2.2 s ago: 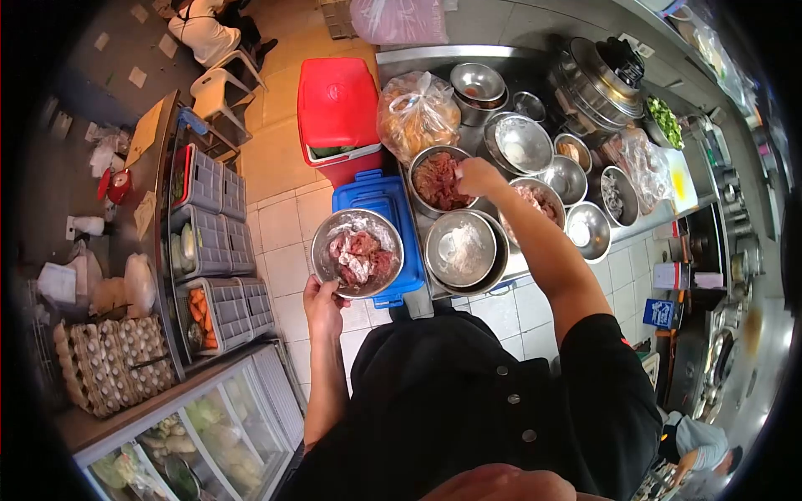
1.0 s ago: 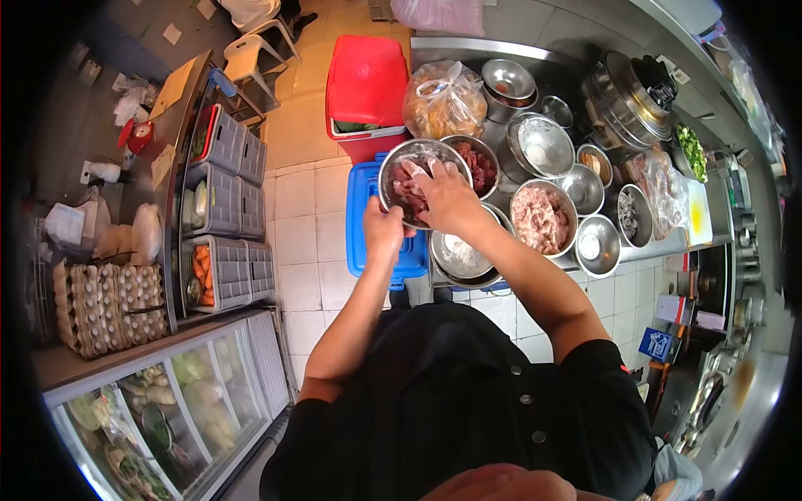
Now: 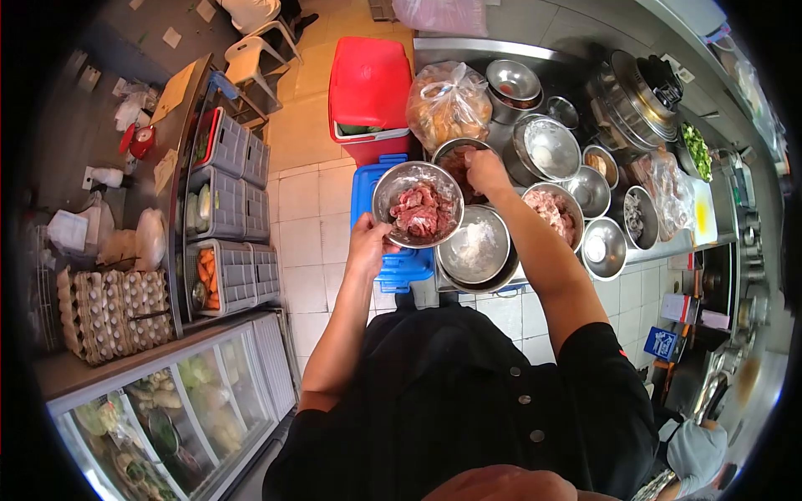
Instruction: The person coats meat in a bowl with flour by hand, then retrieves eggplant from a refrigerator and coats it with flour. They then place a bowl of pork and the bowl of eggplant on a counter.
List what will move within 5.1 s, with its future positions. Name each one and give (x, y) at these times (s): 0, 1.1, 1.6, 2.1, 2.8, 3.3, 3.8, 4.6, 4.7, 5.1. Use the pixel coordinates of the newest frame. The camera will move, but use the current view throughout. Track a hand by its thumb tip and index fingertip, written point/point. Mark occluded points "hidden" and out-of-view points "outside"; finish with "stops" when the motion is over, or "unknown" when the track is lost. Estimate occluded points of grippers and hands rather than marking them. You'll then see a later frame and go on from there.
steel bowl of floured meat: (417, 204) (533, 423) outside outside outside outside outside stops
left hand: (389, 220)/(383, 219) (524, 405)/(526, 402) outside outside outside outside outside outside outside outside
right hand: (472, 162)/(472, 160) (521, 427)/(534, 425) outside outside outside outside outside outside stops

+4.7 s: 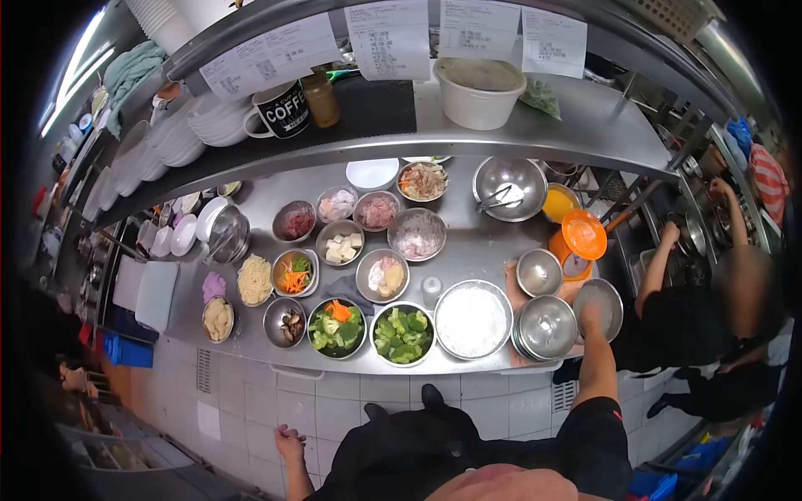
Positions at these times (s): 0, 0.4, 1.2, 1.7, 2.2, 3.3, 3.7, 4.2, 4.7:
larger steel mixing bowl: (546, 326) (546, 326) (547, 326) (549, 328) (483, 328) (260, 413) (244, 415) (217, 411) (173, 405)
smaller steel bowl: (539, 272) (539, 272) (539, 272) (539, 272) (539, 272) (535, 269) (434, 277) (209, 398) (164, 395)
left hand: (290, 426)/(284, 420) (315, 445)/(310, 439) (405, 383)/(402, 372) (469, 377)/(468, 364) (456, 345)/(447, 321) (255, 434)/(252, 423) (234, 436)/(234, 425) (199, 416)/(200, 406) (155, 410)/(163, 407)
right hand: (582, 303)/(582, 303) (581, 295)/(581, 296) (566, 306)/(567, 300) (575, 304)/(579, 300) (537, 287)/(540, 285) (554, 258)/(560, 258) (450, 305)/(457, 309) (211, 398)/(217, 396) (160, 384)/(160, 381)

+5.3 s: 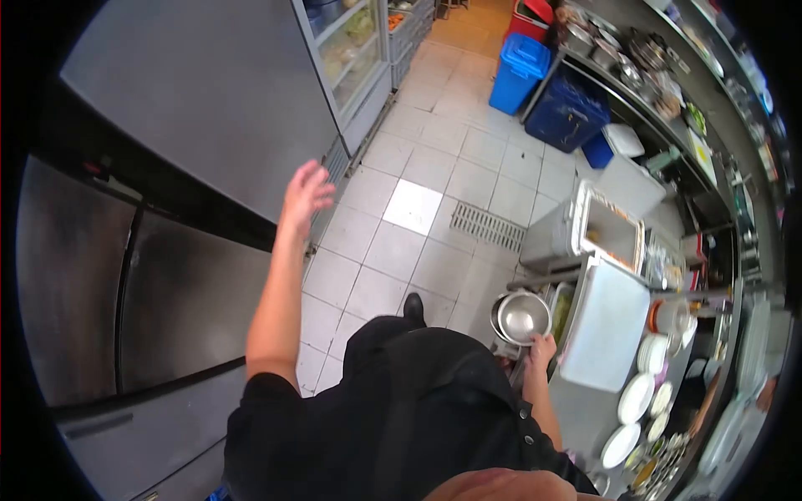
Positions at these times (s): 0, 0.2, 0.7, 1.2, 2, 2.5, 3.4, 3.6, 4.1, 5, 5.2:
larger steel mixing bowl: (515, 318) (533, 279) (516, 146) (456, 38) (485, 24) (517, 48) (435, 55) (418, 49) (409, 42) stops
smaller steel bowl: (524, 318) (541, 282) (522, 150) (462, 39) (493, 25) (522, 50) (439, 59) (422, 52) (413, 45) stops
glass refrigerator door: (347, 50) (347, 50) outside outside (446, 6) stops
left hand: (321, 167)/(317, 160) (311, 40)/(296, 44) outside outside (347, 29)/(344, 34) (337, 38)/(333, 40) (328, 41)/(320, 41) (329, 41)/(321, 41) (328, 41)/(321, 41) (320, 47)/(314, 47) (323, 47)/(316, 47)
right hand: (532, 331)/(537, 328) (547, 293)/(551, 292) (532, 155)/(534, 152) (468, 43)/(471, 42) (496, 27)/(494, 24) (522, 48)/(525, 51) (448, 49)/(448, 49) (432, 43)/(433, 43) (423, 37)/(424, 36) stops

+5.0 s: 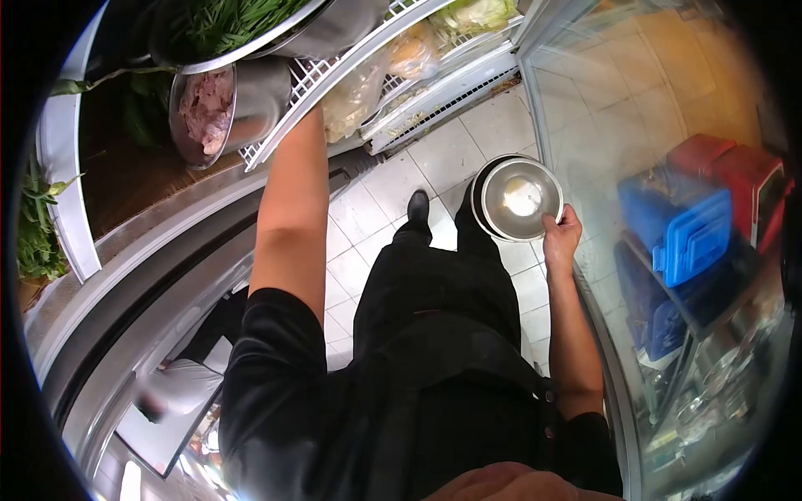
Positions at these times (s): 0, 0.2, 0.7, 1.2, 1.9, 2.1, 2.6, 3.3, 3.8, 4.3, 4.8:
larger steel mixing bowl: (514, 198) (510, 199) (515, 197) (510, 195) (567, 128) (547, 154) (411, 223) (335, 361) (368, 329) (379, 283) (356, 300)
smaller steel bowl: (521, 199) (517, 200) (523, 198) (519, 198) (540, 140) (515, 176) (408, 231) (317, 393) (370, 450) (406, 475) (410, 477)
small clear plastic bag: hidden hidden hidden hidden (301, 245) (309, 265) (427, 216) (325, 374) (373, 438) (408, 465) (407, 479)
orange pumpkin slices: hidden hidden hidden hidden (321, 236) (342, 236) (442, 166) (320, 337) (372, 431) (413, 464) (412, 477)
large clear bag of pale vegetables: (351, 100) (358, 94) (342, 122) (350, 129) (331, 141) stops
left hand: (336, 57)/(324, 45) (343, 56)/(332, 44) (327, 78)/(317, 64) (331, 89)/(320, 80) (302, 250)/(309, 226) (314, 282)/(317, 241) (313, 278)/(299, 255) (325, 389)/(328, 382) (385, 445)/(388, 443) (411, 468)/(415, 470) (409, 485)/(414, 482)
right hand: (547, 212)/(548, 214) (543, 214)/(545, 216) (546, 213)/(548, 213) (543, 210)/(546, 214) (577, 177)/(572, 192) (572, 201)/(569, 221) (450, 208)/(445, 200) (311, 344)/(320, 348) (374, 330)/(368, 321) (405, 293)/(412, 283) (374, 308)/(381, 297)

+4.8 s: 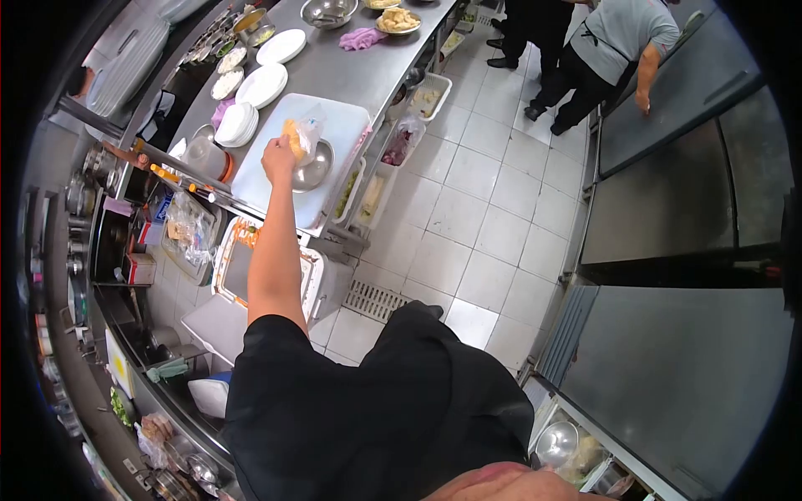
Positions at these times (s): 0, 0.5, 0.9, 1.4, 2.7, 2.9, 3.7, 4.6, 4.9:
larger steel mixing bowl: (558, 445) (562, 450) (562, 459) (555, 472) (558, 473) (559, 470) (579, 445) (570, 450) (575, 449)
small clear plastic bag: (301, 138) (262, 117) (278, 119) (291, 136) (307, 146) (309, 155) (284, 185) (254, 199) (239, 266)
orange pumpkin slices: (293, 138) (256, 120) (262, 120) (274, 130) (287, 134) (297, 142) (345, 72) stops
left hand: (286, 133)/(283, 139) (242, 123)/(244, 127) (250, 121)/(249, 124) (263, 131)/(263, 133) (279, 133)/(278, 135) (288, 138)/(285, 140) (246, 154)/(247, 164) (227, 229)/(232, 228) (248, 285)/(245, 291)
right hand: (546, 447)/(543, 446) (549, 441)/(546, 440) (549, 440)/(546, 439) (548, 444)/(545, 442) (545, 473)/(544, 471) (549, 470)/(548, 468) (567, 458)/(566, 455) (556, 463)/(553, 460) (561, 460)/(560, 461)

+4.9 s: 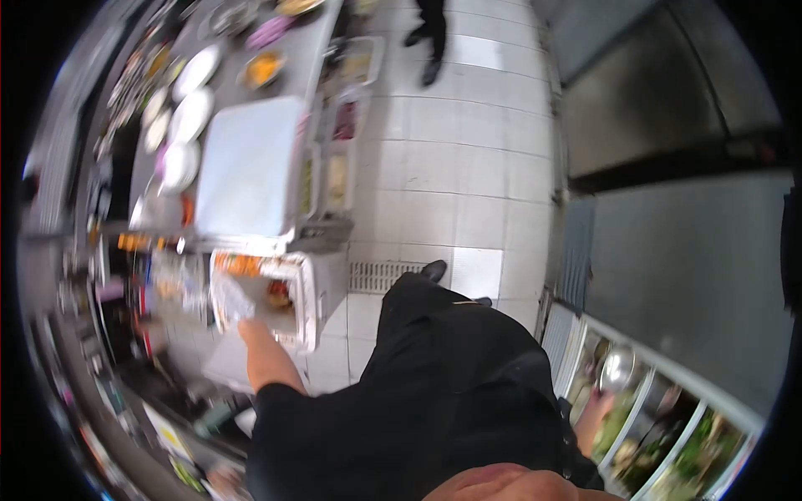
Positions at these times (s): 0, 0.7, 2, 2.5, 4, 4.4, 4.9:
larger steel mixing bowl: (617, 369) (623, 409) (636, 376) (634, 397) (631, 442) stops
steel colander of green vegetables: hidden (667, 449) (675, 425) (671, 415) stops
handful of eggplant pieces: hidden hidden (652, 445) (652, 445) (645, 428) (646, 447) (625, 445)
left hand: (248, 313)/(247, 319) (606, 317)/(612, 306) (634, 373)/(642, 361) (636, 391)/(641, 382) (636, 438)/(632, 431) (635, 443)/(629, 441) (633, 444)/(633, 438)
right hand: (606, 384)/(605, 385) (610, 427)/(612, 423) (670, 433)/(667, 431) (650, 440)/(649, 439) (655, 435)/(657, 434) (648, 454)/(651, 453) (641, 458)/(649, 455)

